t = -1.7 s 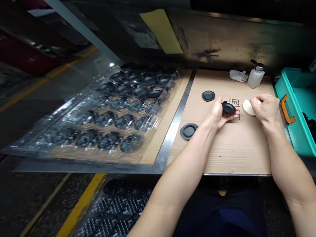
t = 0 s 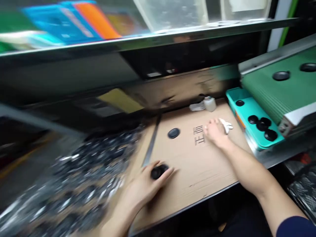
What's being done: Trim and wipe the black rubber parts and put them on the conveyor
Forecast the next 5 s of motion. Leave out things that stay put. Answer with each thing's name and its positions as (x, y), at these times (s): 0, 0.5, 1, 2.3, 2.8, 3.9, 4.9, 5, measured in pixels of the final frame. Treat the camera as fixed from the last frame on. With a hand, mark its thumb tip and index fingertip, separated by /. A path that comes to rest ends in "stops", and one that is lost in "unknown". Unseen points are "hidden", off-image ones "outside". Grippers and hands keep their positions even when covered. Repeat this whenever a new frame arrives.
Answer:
black round rubber part: (281, 76) (281, 76) (265, 78) (191, 130) (193, 129) (193, 128) (197, 129) (197, 128)
cream half-round sponge: (207, 130) hidden hidden (182, 127) (186, 124) (201, 122) stops
small white wiping cloth: (226, 126) (226, 126) (226, 126) (226, 126) (226, 126) hidden (207, 92) (206, 92)
left hand: (171, 166)/(163, 163) (238, 102)/(233, 95) (271, 73)/(261, 75) (191, 126)/(196, 122) (190, 126)/(194, 122) (185, 126)/(192, 120) (190, 125)/(195, 122) (189, 124)/(195, 122)
right hand: (207, 128)/(208, 128) (207, 132)/(207, 128) (206, 133)/(206, 128) (194, 131)/(191, 126) (194, 130)/(193, 126) (216, 117)/(218, 113) (210, 91)/(211, 92) (211, 93)/(210, 92)

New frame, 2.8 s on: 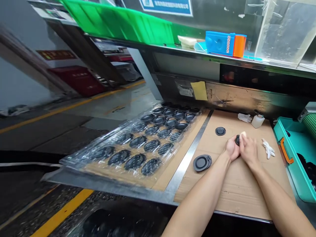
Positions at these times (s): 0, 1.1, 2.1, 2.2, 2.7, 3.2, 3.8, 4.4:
cream half-round sponge: (243, 136) (252, 139) stops
small white wiping cloth: (268, 149) hidden (261, 115) (260, 115) (261, 114) (263, 120) hidden hidden
right hand: (240, 142)/(238, 138) (260, 139)/(261, 136) (263, 115)/(261, 115) (263, 117)/(261, 115) (264, 116)/(262, 115) (263, 115)/(261, 115) (245, 141)/(242, 140) (242, 143)/(240, 142)

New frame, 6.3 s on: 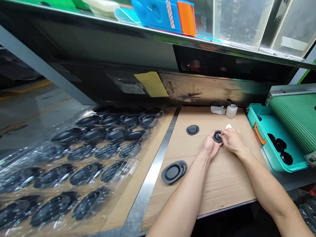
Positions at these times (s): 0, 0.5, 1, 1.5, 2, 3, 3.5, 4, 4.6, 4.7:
black round rubber part: (218, 136) (214, 134) (214, 133) (215, 133) (216, 131) (214, 136) (209, 130) (210, 131) (222, 139) (220, 140)
cream half-round sponge: (229, 127) (229, 127) (229, 127) (228, 122) (213, 135) (218, 131) (231, 135) (231, 135) hidden hidden
left hand: (213, 131)/(219, 130) (208, 130)/(215, 127) (206, 129)/(218, 126) (209, 128)/(217, 126) (209, 128)/(215, 126) (215, 131)/(220, 128) (202, 129)/(207, 125) (207, 130)/(213, 126) (219, 130)/(227, 136) (219, 129)/(226, 137)
right hand: (223, 136)/(222, 137) (238, 128)/(236, 127) (237, 128)/(238, 124) (228, 130)/(227, 124) (217, 141)/(214, 134) (221, 132)/(222, 127) (235, 129)/(236, 128) (240, 131)/(242, 134) (225, 133)/(223, 133) (224, 134)/(223, 134)

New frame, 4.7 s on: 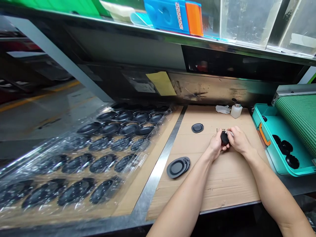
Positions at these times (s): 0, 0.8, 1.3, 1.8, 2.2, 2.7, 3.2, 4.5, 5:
black round rubber part: (224, 138) (227, 140) (225, 141) (223, 132) (224, 134) (223, 136) (220, 141) (199, 171) hidden
stack of black rubber parts: (179, 167) (179, 167) (179, 167) (179, 167) (179, 167) (179, 167) (179, 167) (199, 174) (228, 233)
cream half-round sponge: hidden hidden hidden (236, 134) (235, 133) (235, 133) (236, 134) (244, 140) hidden
left hand: (223, 128)/(230, 136) (225, 130)/(229, 142) (223, 131)/(230, 140) (230, 135)/(218, 123) (232, 137)/(220, 124) (221, 133)/(222, 132) (224, 146)/(221, 131) (206, 176)/(206, 169) (235, 221)/(234, 218)
right hand: (228, 133)/(227, 132) (230, 135)/(228, 137) (231, 137)/(229, 140) (234, 134)/(236, 130) stops

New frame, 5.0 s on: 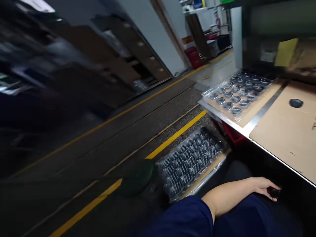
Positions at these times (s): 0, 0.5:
stack of black rubber parts: (274, 193) (268, 179)
left hand: (284, 193)/(281, 193) (272, 170)/(270, 172)

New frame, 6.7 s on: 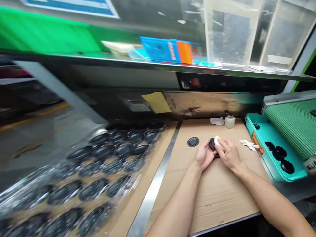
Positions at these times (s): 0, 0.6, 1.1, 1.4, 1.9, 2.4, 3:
cream half-round sponge: (217, 141) (221, 137) (220, 137) (223, 136) (225, 141) (222, 143) (226, 145)
right hand: (217, 148)/(216, 141) (217, 146)/(217, 140) (218, 147)/(217, 140) (223, 143)/(223, 137) (224, 142)/(224, 136) (222, 145)/(220, 141) (227, 142)/(227, 141)

